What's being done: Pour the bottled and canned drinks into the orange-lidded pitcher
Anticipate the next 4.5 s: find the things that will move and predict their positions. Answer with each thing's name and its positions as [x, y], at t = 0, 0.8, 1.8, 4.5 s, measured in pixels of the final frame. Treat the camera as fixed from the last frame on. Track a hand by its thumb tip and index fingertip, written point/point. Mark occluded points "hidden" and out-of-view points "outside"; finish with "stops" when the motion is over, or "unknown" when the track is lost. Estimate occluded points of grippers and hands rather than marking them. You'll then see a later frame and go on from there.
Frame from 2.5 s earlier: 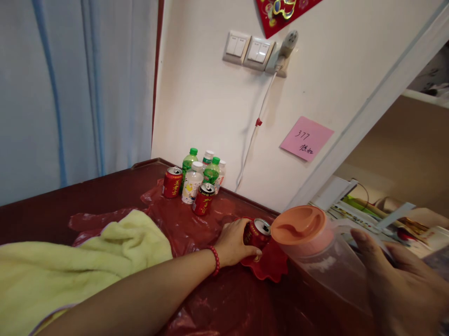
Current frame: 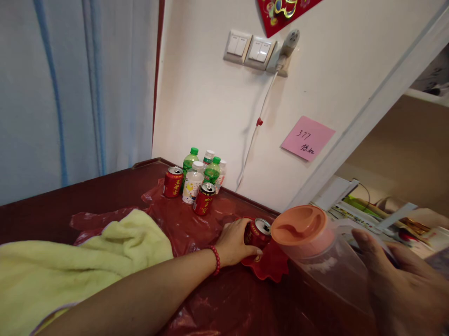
clear pitcher with orange lid: [321, 262] [319, 262] [334, 258] [337, 247]
red can with silver top: [258, 235] [258, 235] [256, 233] [253, 228]
left hand: [262, 257]/[255, 225] [262, 256]/[255, 226] [255, 246]/[253, 222] [258, 238]/[249, 216]
right hand: [355, 229]/[364, 248] [355, 228]/[363, 249] [382, 229]/[369, 251] [420, 269]/[401, 266]

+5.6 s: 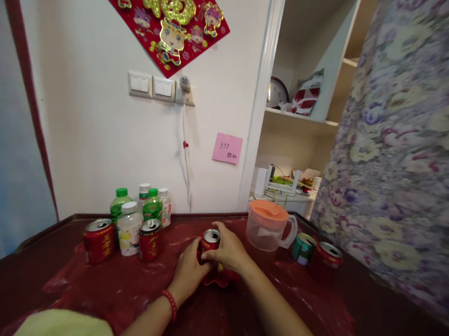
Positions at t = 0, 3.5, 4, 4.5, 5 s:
red can with silver top: [210, 246] [296, 227] stops
red can with black rim band: [150, 241] [150, 241] [150, 241] [153, 243] [200, 234]
left hand: [211, 258]/[208, 239] [202, 237]/[199, 221] [166, 217]/[163, 207] [154, 245]/[156, 225] [198, 236]/[196, 214]

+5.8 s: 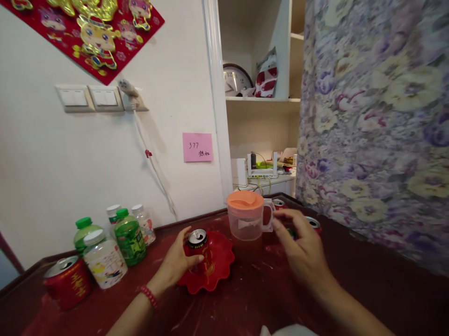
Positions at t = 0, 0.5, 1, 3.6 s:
clear pitcher with orange lid: [246, 219] [245, 219] [245, 219] [233, 244]
red can with black rim band: [199, 251] [198, 250] [198, 250] [192, 262]
left hand: [202, 254]/[192, 227] [201, 255]/[192, 233] [201, 258]/[195, 235] [209, 272]/[199, 245]
right hand: [273, 221]/[271, 216] [271, 193]/[264, 203] [274, 205]/[268, 218] [246, 207]/[255, 212]

